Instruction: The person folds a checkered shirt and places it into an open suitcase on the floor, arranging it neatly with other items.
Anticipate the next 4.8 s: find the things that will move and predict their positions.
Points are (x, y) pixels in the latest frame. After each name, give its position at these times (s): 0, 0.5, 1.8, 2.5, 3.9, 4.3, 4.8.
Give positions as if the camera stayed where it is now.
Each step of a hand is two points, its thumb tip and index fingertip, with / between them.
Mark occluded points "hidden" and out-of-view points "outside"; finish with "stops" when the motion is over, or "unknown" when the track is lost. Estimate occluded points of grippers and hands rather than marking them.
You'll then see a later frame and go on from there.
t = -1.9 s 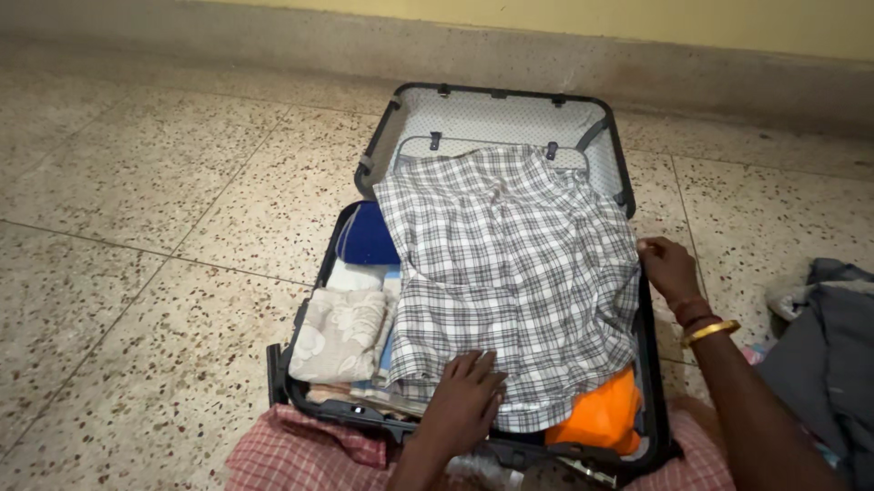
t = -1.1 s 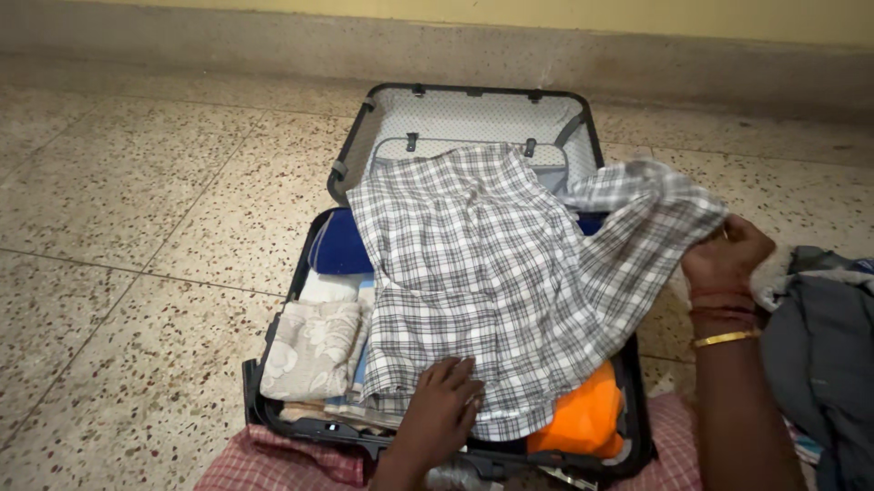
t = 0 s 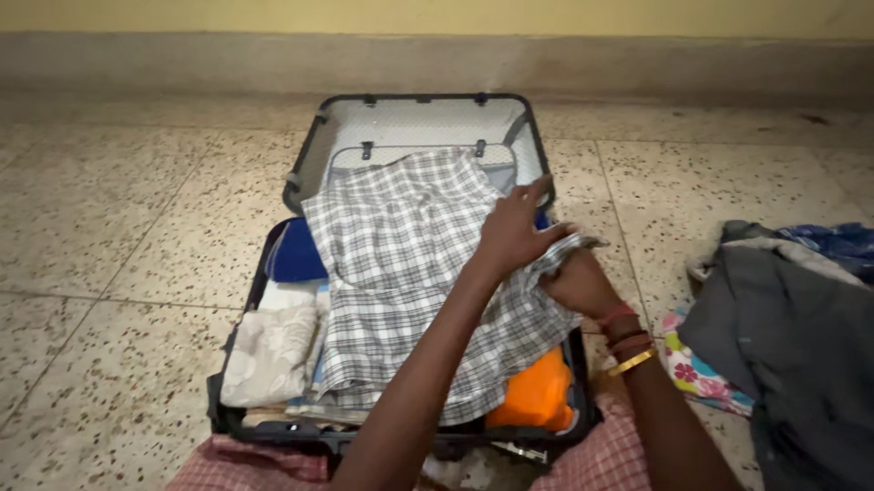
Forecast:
gray and white checkered shirt: (426, 280) (432, 269) (441, 274) (439, 269) (444, 271) (428, 273) (419, 274)
left hand: (566, 235)/(540, 190) (595, 251)/(565, 232) (623, 275)/(616, 244) (571, 259)/(593, 223) (549, 337)/(536, 318) (506, 306)/(499, 304) (499, 320)/(477, 312)
right hand: (542, 277)/(548, 264) (553, 279)/(566, 274) (743, 213)/(772, 205) (852, 271)/outside (714, 192)/(727, 198) (708, 201)/(726, 199) (739, 218)/(744, 225)

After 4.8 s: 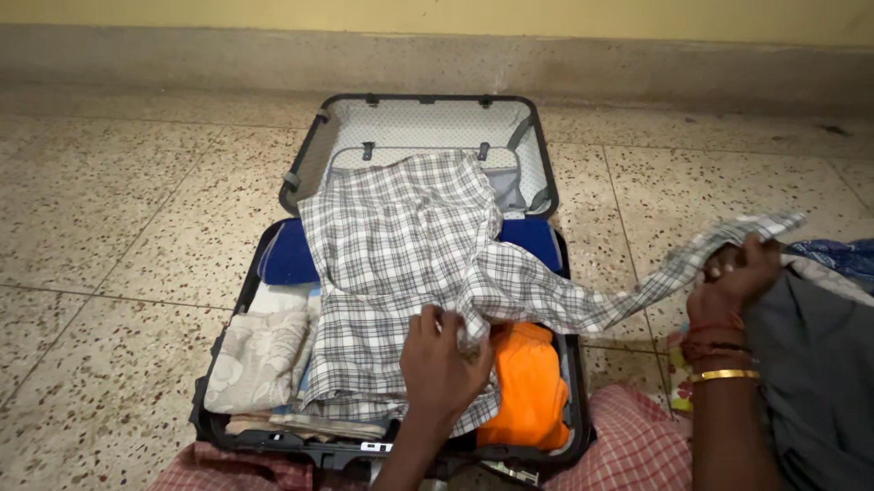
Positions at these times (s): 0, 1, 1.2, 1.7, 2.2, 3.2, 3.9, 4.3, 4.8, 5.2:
left hand: (487, 337)/(464, 327) (501, 333)/(498, 302) (591, 301)/(576, 264) (657, 200)/(661, 185) (641, 214)/(665, 201) (658, 209)/(650, 195) (608, 312)/(599, 285) (605, 331)/(597, 329) (590, 304)/(594, 299) (600, 296)/(613, 288)
right hand: (749, 233)/(753, 242) (782, 278)/(772, 284) (753, 244)/(745, 250) (688, 231)/(705, 215) (721, 230)/(710, 229) (677, 235)/(669, 226) (728, 238)/(752, 241) (743, 233)/(763, 235) (787, 237)/(833, 220) (681, 245)/(681, 213)

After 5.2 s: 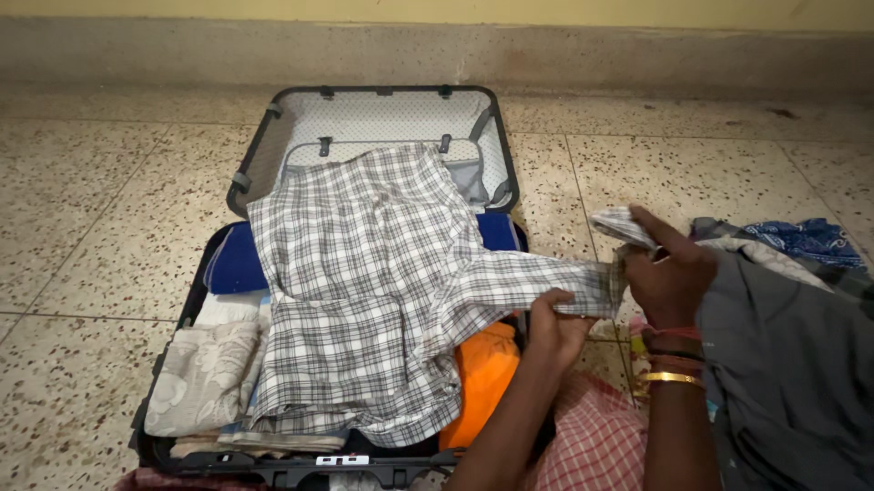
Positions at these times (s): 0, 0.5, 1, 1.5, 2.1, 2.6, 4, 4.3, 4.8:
left hand: (564, 291)/(577, 282) (516, 264)/(557, 252) (519, 270)/(543, 249) (515, 270)/(544, 251) (509, 278)/(532, 257) (524, 291)/(543, 269) (534, 290)/(544, 271) (533, 285)/(544, 265) (532, 282)/(543, 261)
right hand: (638, 238)/(637, 206) (586, 287)/(556, 253) (590, 267)/(602, 218) (573, 277)/(586, 251) (610, 270)/(621, 265) (646, 248)/(637, 240) (642, 276)/(634, 273) (629, 289)/(619, 273) (620, 284)/(632, 280)

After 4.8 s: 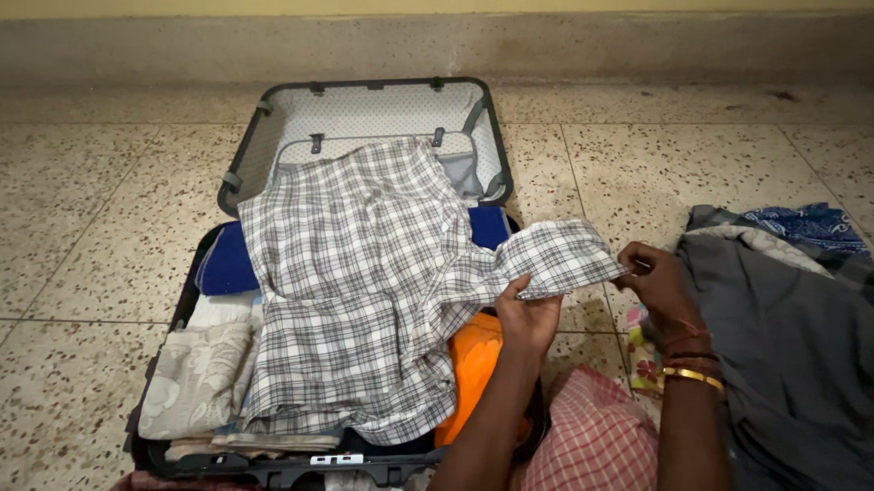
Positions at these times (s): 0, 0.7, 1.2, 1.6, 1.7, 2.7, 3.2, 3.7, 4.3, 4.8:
gray and white checkered shirt: (365, 280) (364, 281) (371, 282) (376, 281) (378, 281) (390, 289) (387, 285) (376, 288) stops
left hand: (524, 277)/(534, 256) (524, 273)/(535, 253) (545, 271)/(558, 253) (572, 274)/(588, 266) (575, 282)/(591, 278) (487, 388)/(480, 382) (519, 285)/(522, 270) (471, 270)/(514, 265) (467, 283)/(475, 293) (440, 279)/(453, 273)
right hand: (612, 277)/(624, 273) (620, 261)/(623, 257) (646, 255)/(640, 250) (650, 254)/(643, 250) (650, 254)/(645, 248) (674, 230)/(688, 225) (649, 204)/(651, 194) (489, 272)/(482, 241) (491, 288)/(482, 278) (519, 325)/(529, 242)

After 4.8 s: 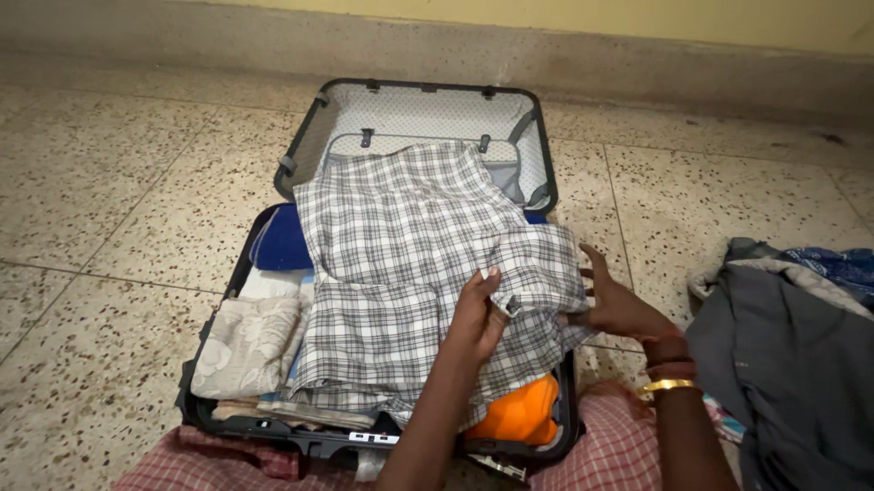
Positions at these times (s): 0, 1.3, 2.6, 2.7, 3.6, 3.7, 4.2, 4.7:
left hand: (492, 271)/(505, 267) (465, 279)/(466, 257) (574, 285)/(558, 277) (575, 290)/(561, 280) (559, 287)/(556, 287) (551, 287)/(546, 283) (496, 268)/(523, 277) (453, 322)/(455, 304)
right hand: (565, 324)/(581, 245) (521, 309)/(544, 264) (676, 245)/(676, 249) (678, 245)/(678, 251) (673, 245)/(686, 239) (646, 245)/(658, 236) (514, 301)/(511, 277) (558, 288)/(575, 273)

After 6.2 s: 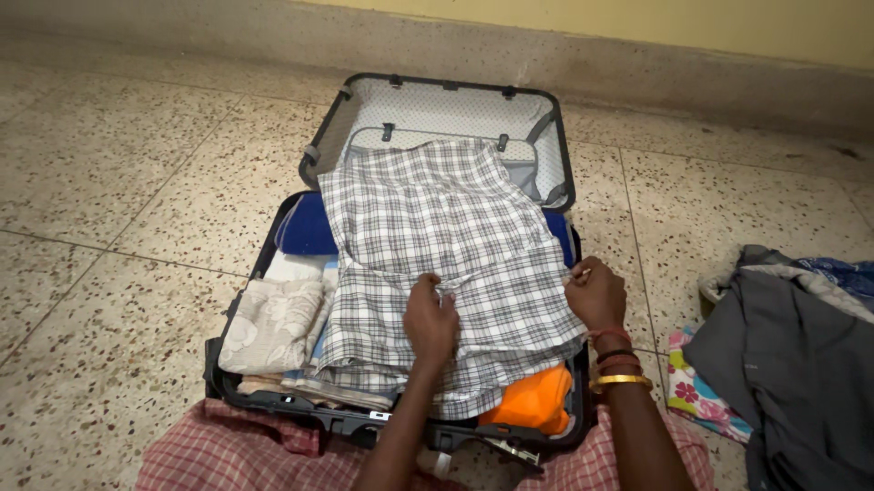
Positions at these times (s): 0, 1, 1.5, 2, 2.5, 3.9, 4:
left hand: (451, 294)/(436, 278) (445, 309)/(435, 300) (363, 331)/(319, 303) (360, 339)/(323, 320) (367, 340)/(337, 326) (343, 342)/(322, 340) (344, 344)/(322, 341)
right hand: (566, 280)/(576, 276) (548, 288)/(574, 266) (544, 290)/(564, 274) (554, 293)/(579, 266) (567, 292)/(580, 264) (580, 290)/(583, 275) (577, 294)/(580, 278)

